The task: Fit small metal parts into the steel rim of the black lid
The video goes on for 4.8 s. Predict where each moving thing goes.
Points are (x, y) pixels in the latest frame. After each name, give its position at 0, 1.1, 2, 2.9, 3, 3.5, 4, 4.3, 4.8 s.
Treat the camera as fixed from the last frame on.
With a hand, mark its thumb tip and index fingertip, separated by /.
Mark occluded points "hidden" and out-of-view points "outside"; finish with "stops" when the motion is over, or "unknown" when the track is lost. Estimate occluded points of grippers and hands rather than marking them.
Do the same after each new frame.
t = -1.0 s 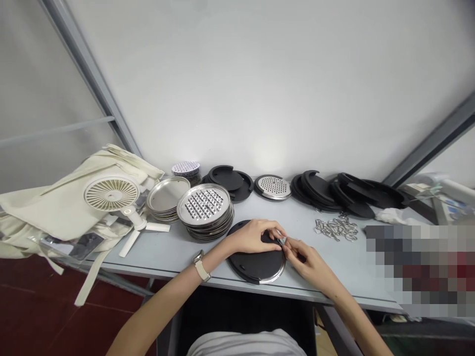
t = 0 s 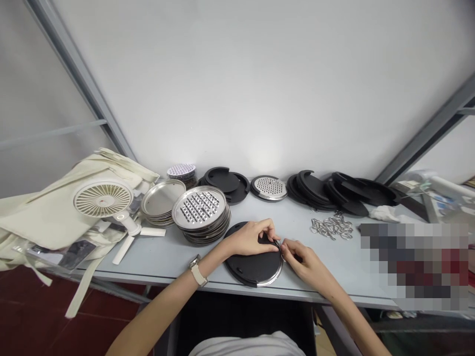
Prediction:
left hand: (279, 252)/(273, 239) (277, 252)/(281, 242) (278, 251)/(282, 243) (279, 251)/(283, 243) (278, 251)/(284, 243) (278, 251)/(285, 243) (279, 252)/(285, 244) (279, 252)/(285, 245) (278, 250)/(283, 241)

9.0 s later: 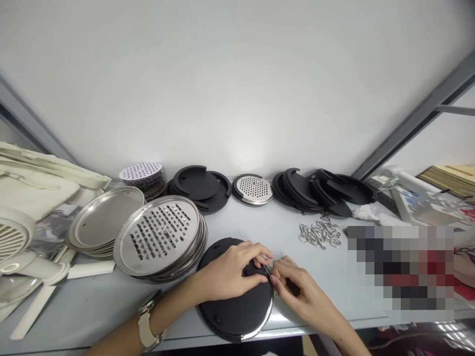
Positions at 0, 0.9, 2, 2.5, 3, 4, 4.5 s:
right hand: (269, 274)/(289, 291) (268, 274)/(282, 292) stops

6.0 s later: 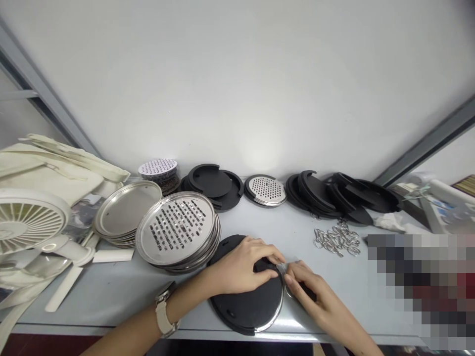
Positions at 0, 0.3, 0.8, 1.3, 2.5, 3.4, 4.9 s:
left hand: (279, 276)/(287, 268) (275, 274)/(282, 259) (276, 275)/(281, 263) (278, 278)/(280, 264) (280, 280)/(278, 267) stops
right hand: (285, 276)/(298, 296) (282, 271)/(292, 293) (279, 268)/(284, 288) (278, 269)/(286, 289) (278, 269)/(291, 290) stops

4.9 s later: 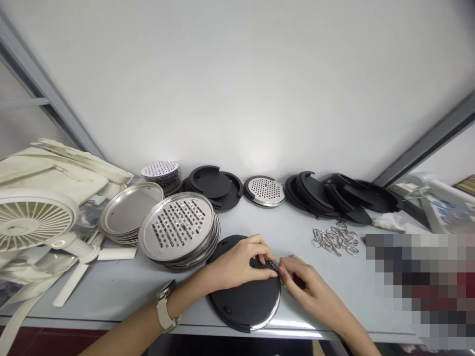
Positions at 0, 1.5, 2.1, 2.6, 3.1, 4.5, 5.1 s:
left hand: (278, 278)/(277, 267) (279, 279)/(278, 266) (277, 277)/(275, 266) (278, 278)/(278, 266) (277, 277)/(282, 265) (273, 259)/(277, 263) (279, 279)/(279, 263)

